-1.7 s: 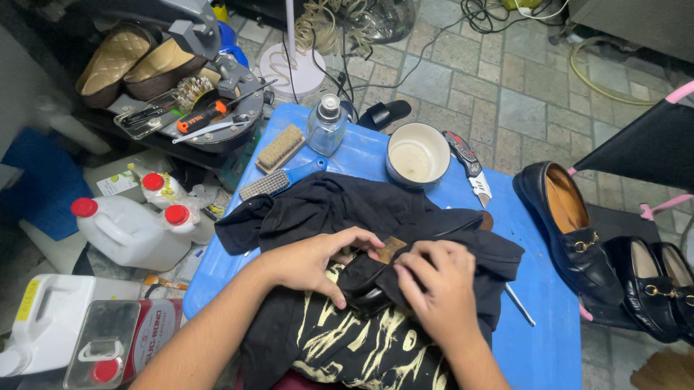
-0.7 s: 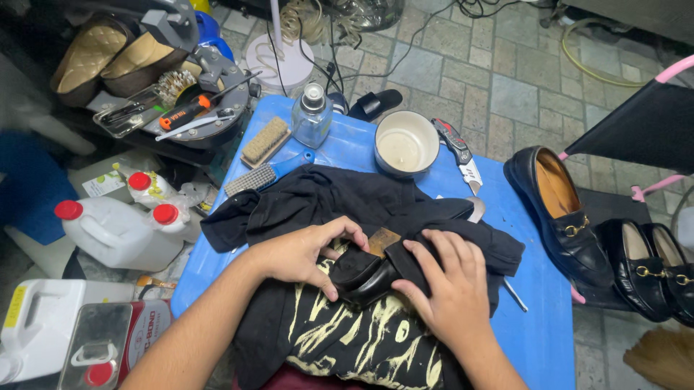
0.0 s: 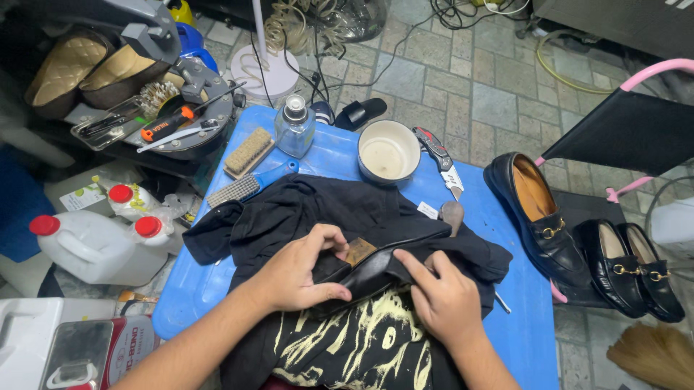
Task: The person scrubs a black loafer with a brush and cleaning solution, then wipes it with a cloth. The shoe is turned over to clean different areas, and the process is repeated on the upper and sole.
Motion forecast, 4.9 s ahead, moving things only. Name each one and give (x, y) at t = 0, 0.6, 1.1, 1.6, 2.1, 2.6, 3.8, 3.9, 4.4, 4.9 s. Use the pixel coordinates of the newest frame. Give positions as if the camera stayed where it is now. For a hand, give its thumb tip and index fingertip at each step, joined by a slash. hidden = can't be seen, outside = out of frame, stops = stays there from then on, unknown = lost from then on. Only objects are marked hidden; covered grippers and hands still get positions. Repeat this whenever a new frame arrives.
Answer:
black leather loafer with gold buckle: (374, 265) (368, 262) (370, 264) (373, 261) (385, 255) (387, 245) (366, 250) (363, 254) stops
wooden-handled round brush: (452, 218) (452, 218) (452, 218) (452, 218) (452, 218) (457, 236) (598, 323) (593, 325) (443, 264) (438, 277)
black T-shirt with yellow print: (358, 308) (357, 305) (359, 310) (361, 306) (372, 297) (378, 299) (379, 297) (376, 299) (353, 311) (355, 315)
left hand: (351, 297)/(341, 240) (333, 268)/(327, 231) (333, 276)/(327, 233) (336, 281)/(330, 236) (363, 270)/(373, 229) (373, 286)/(387, 209) (362, 257)/(352, 205) (362, 265)/(358, 210) (376, 275)/(382, 224) (366, 272)/(376, 219)
right hand: (415, 284)/(400, 249) (446, 256)/(444, 224) (452, 249)/(454, 219) (481, 259)/(483, 231) (541, 283)/(577, 270) (451, 263)/(464, 239) (542, 319)/(571, 346) (542, 325)/(559, 336) (389, 252)/(416, 266) (393, 243)/(419, 262)

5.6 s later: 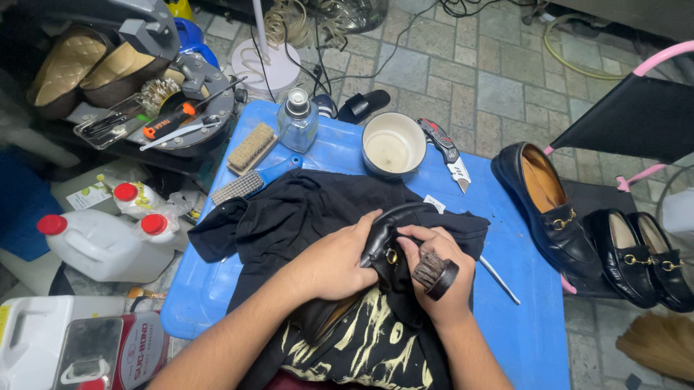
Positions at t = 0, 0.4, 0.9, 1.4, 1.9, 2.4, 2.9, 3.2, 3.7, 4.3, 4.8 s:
black leather loafer with gold buckle: (374, 257) (363, 261) (354, 256) (371, 259) (359, 244) (353, 234) (346, 239) stops
wooden-handled round brush: (434, 275) (471, 230) (629, 236) (439, 158) (414, 147) (446, 180) (426, 250) (442, 215) (424, 238) (439, 218) (414, 245)
black T-shirt with yellow print: (363, 314) (368, 310) (394, 296) (379, 289) stops
left hand: (372, 274)/(375, 208) (365, 264)/(375, 211) (351, 249)/(351, 219) (367, 274)/(381, 254) (376, 316)/(367, 260) (321, 252)/(324, 219) (318, 260)/(320, 232) (315, 262)/(318, 233) (302, 255)/(314, 226) (303, 259)/(313, 226) (300, 257)/(284, 253)
right hand: (402, 238)/(420, 254) (453, 234)/(462, 224) (592, 255)/(621, 270) (443, 186)/(456, 170) (414, 157)/(424, 146) (459, 200)/(459, 189) (437, 263)/(438, 242) (442, 230)/(451, 214) (429, 251)/(438, 235) (442, 236)/(451, 219) (421, 261)/(424, 242)

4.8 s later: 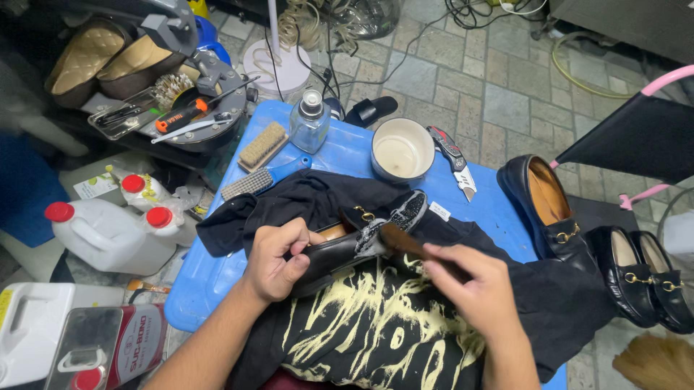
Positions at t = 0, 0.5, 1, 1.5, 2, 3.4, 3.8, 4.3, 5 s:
black leather loafer with gold buckle: (350, 244) (350, 242) (414, 246) (411, 242) (401, 238) (366, 273) (382, 265) (370, 280) (377, 289)
wooden-handled round brush: (420, 251) (415, 250) (405, 292) (400, 291) (387, 292) (432, 161) (424, 147) (438, 208) (429, 234)
left hand: (308, 258)/(290, 254) (308, 252)/(298, 259) (358, 245)/(356, 261) (365, 312)/(359, 239) (363, 301)/(346, 226) (310, 250)/(347, 196) (356, 214)/(355, 184) (371, 220)/(361, 184) (362, 248)/(380, 195)
right hand: (427, 267)/(429, 248) (425, 270)/(435, 252) (412, 309)/(426, 290) (405, 306)/(419, 288) (402, 310)/(415, 291) (449, 183)/(450, 161) (434, 164)/(438, 146) (455, 239)/(455, 216) (449, 255)/(441, 235)

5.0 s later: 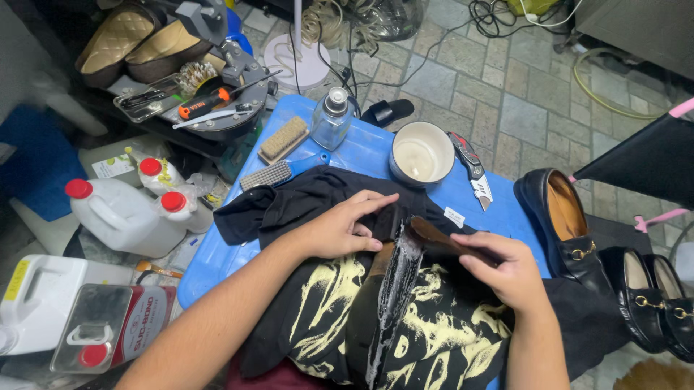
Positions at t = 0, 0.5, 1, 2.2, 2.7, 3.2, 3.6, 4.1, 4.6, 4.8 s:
black leather loafer with gold buckle: (390, 290) (387, 287) (381, 287) (378, 274) (379, 265) (378, 273) (374, 271) (378, 274) stops
wooden-handled round brush: (446, 241) (451, 244) (443, 284) (425, 275) (394, 350) (407, 359) (412, 345) (419, 317) (413, 318) (423, 302)
left hand: (378, 248)/(401, 197) (374, 251)/(392, 202) (368, 247)/(393, 202) (373, 231)/(399, 186) (369, 228)/(392, 186) (369, 229)/(392, 189) (368, 227)/(391, 188) (370, 230)/(392, 188) stops
right hand: (464, 264)/(459, 243) (469, 260)/(461, 241) (444, 302)/(445, 279) (432, 305)/(432, 279) (417, 353)/(408, 329) (427, 354)/(415, 333) (427, 350)/(418, 333) (422, 327)/(415, 301) (428, 337)/(415, 309) (432, 314)/(423, 289)

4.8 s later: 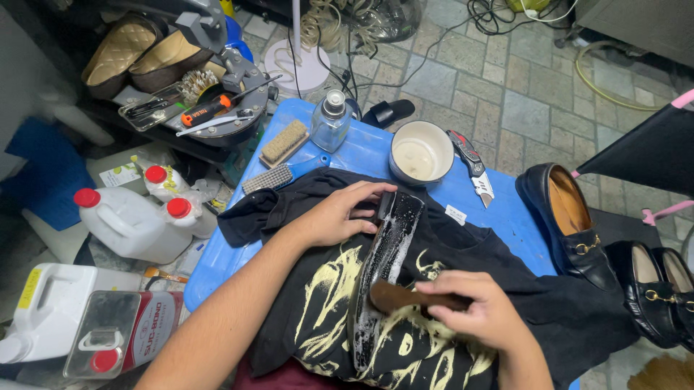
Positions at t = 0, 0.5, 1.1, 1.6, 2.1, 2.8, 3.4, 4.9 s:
black leather loafer with gold buckle: (382, 273) (387, 283) (386, 289) (387, 284) (383, 280) (389, 287) (412, 315) (413, 318)
wooden-handled round brush: (414, 299) (448, 223) (432, 242) (443, 222) (464, 277) (402, 228) stops
black T-shirt with yellow print: (410, 282) (410, 282) (410, 282) (410, 282) (410, 282) (426, 308) (407, 294) (404, 302)
left hand: (372, 232)/(396, 189) (375, 238)/(394, 192) (376, 241)/(396, 194) (374, 239)/(395, 191) (367, 235)/(388, 189) (372, 242)/(398, 195) (398, 276)/(432, 232) (398, 279)/(426, 230)
right hand: (434, 311)/(424, 287) (453, 245)/(457, 224) (453, 263)/(448, 235) (453, 246)/(449, 231) (471, 305)/(467, 288) (558, 309)/(627, 317) (517, 259)/(513, 241) (448, 273)/(432, 251)

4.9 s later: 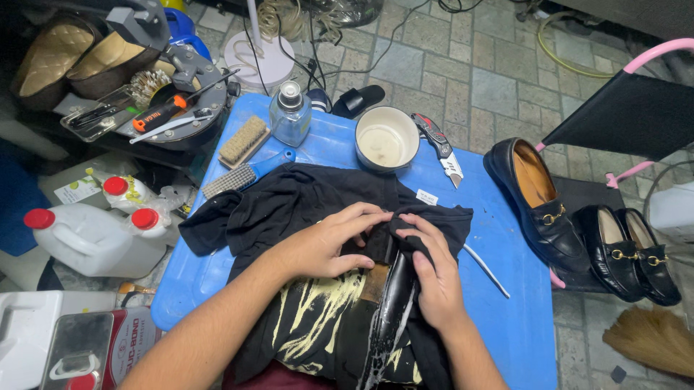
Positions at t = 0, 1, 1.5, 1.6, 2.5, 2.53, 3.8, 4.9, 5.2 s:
black leather loafer with gold buckle: (387, 303) (334, 283) (335, 287) (333, 286) (337, 284) (335, 283) (337, 276) (338, 239) (341, 260)
black T-shirt with yellow print: (345, 290) (304, 273) (306, 274) (305, 275) (305, 277) (302, 275) (306, 279) (385, 296) (347, 305)
left hand: (370, 267)/(393, 216) (315, 242)/(321, 194) (318, 242)/(322, 193) (317, 243)/(323, 195) (315, 244)/(318, 194) (314, 243)/(317, 194) (312, 235)/(311, 187) (305, 262)/(322, 229) (310, 283)/(332, 252)
right hand: (418, 256)/(402, 236) (356, 286)/(334, 269) (362, 295)/(337, 280) (362, 306)/(339, 291) (368, 285)/(344, 260) (370, 293)/(346, 267) (383, 378)/(369, 351) (632, 288)/(597, 249) (410, 309)/(409, 269)

